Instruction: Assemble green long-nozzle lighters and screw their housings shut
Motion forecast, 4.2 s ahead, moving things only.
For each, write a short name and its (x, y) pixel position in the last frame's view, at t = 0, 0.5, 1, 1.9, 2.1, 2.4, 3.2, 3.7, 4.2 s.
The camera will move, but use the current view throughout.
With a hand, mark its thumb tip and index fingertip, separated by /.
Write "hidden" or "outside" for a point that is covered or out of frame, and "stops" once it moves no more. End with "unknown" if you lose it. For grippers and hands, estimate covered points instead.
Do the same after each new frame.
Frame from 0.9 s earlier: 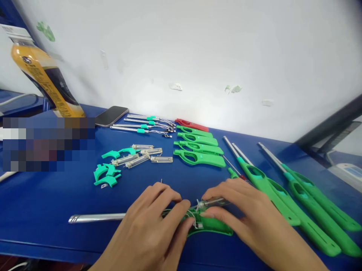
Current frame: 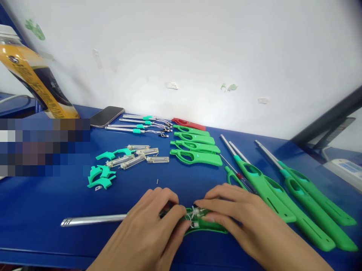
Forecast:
green long-nozzle lighter: (165, 218) (165, 218) (166, 219) (170, 213) (171, 212) (170, 212) (169, 212) (168, 216) (165, 213)
green housing cover half: (236, 180) (236, 180) (236, 180) (253, 205) (244, 205) (236, 202) (240, 179) (204, 205) (190, 214)
left hand: (179, 214)/(183, 222) (178, 218)/(182, 227) (178, 226)/(186, 225) unknown
right hand: (205, 212)/(192, 215) (206, 212)/(193, 217) (209, 212)/(203, 227) (244, 195)/(245, 190) (240, 198)/(234, 192) (229, 200)/(236, 194) (248, 178)/(244, 175) (207, 206)/(204, 194) (192, 222)/(189, 210)

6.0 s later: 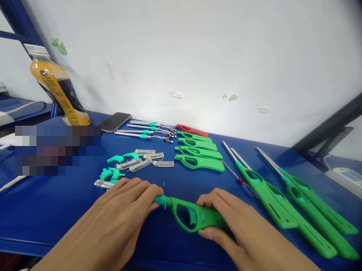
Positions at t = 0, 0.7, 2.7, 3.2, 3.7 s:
green long-nozzle lighter: (178, 209) (179, 214) (191, 239) (186, 238) (186, 220)
green housing cover half: (203, 216) (210, 226) (217, 239) (201, 249) (212, 228)
left hand: (145, 197)/(162, 198) (128, 211)/(165, 202) unknown
right hand: (206, 226)/(195, 205) (204, 231)/(188, 202) (200, 260)/(208, 256) unknown

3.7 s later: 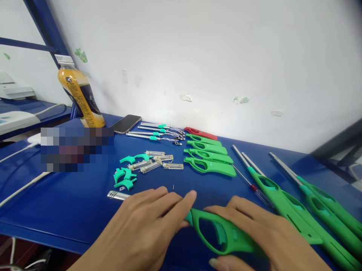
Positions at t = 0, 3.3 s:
green long-nozzle lighter: (201, 224) (171, 226)
green housing cover half: (229, 235) (202, 228)
left hand: (182, 211)/(196, 197) (146, 221)/(170, 213)

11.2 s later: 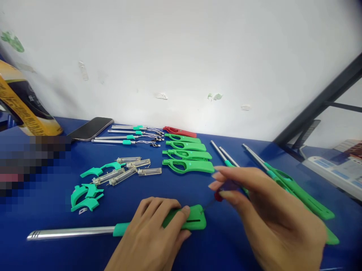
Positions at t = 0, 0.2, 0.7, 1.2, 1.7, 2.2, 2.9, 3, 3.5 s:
right hand: (220, 186)/(216, 168) (226, 188)/(218, 163) (226, 190)/(216, 171) (218, 193)/(217, 178) (223, 191)/(215, 171) (216, 190)/(213, 176) (223, 191)/(216, 180) (226, 189)/(214, 177) (224, 190)/(212, 187)

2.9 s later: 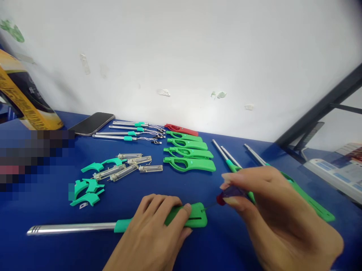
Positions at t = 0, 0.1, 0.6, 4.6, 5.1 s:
small screwdriver with red and clear handle: (221, 199) (220, 196) (222, 199) (189, 186) (189, 186)
right hand: (227, 190)/(222, 179) (231, 188)/(220, 176) (228, 189)/(218, 185) (217, 171)/(216, 165) (196, 175)/(198, 166)

